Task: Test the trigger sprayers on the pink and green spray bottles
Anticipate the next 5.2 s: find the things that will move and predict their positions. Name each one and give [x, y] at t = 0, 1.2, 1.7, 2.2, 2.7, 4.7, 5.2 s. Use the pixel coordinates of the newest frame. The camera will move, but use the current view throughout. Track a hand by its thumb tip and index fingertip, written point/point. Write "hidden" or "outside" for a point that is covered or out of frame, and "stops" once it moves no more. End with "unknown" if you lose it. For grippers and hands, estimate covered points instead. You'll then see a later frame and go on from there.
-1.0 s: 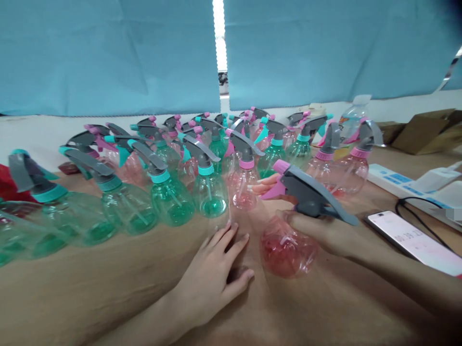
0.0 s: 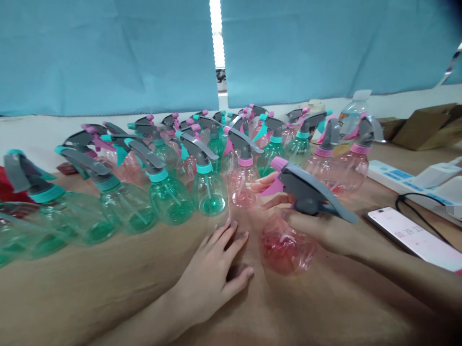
right hand: [284, 214]/[285, 211] [290, 212]/[315, 215] unknown

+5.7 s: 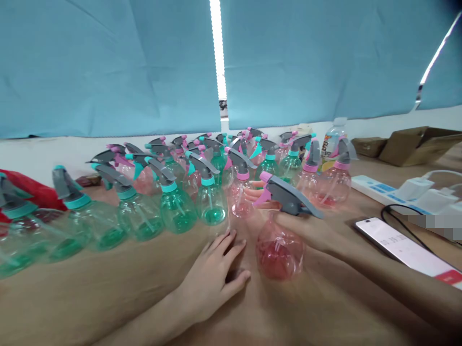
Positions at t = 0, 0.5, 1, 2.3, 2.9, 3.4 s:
pink spray bottle with grey trigger head: [281, 236] [281, 234] [292, 221] [272, 184] stops
pink spray bottle with grey trigger head: [308, 181] [308, 181] [308, 181] [308, 181] [308, 181] [320, 187]
left hand: [247, 274]/[245, 244] [247, 273]/[246, 244] [245, 270]/[246, 245] [273, 252]/[276, 234] [312, 264]/[321, 253] [303, 245]/[307, 236]

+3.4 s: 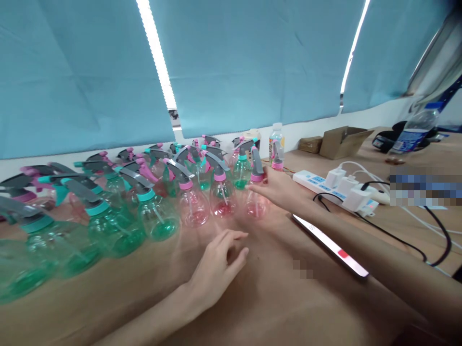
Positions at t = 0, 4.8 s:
left hand: [244, 250]/[248, 239] [210, 299]/[207, 256]

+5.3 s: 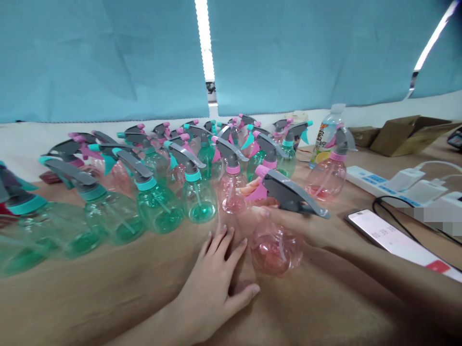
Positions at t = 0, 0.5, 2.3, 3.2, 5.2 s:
right hand: [255, 210]/[257, 207] [254, 212]/[254, 212] [256, 216]/[241, 196] [263, 215]/[254, 206] [255, 213]/[239, 199]

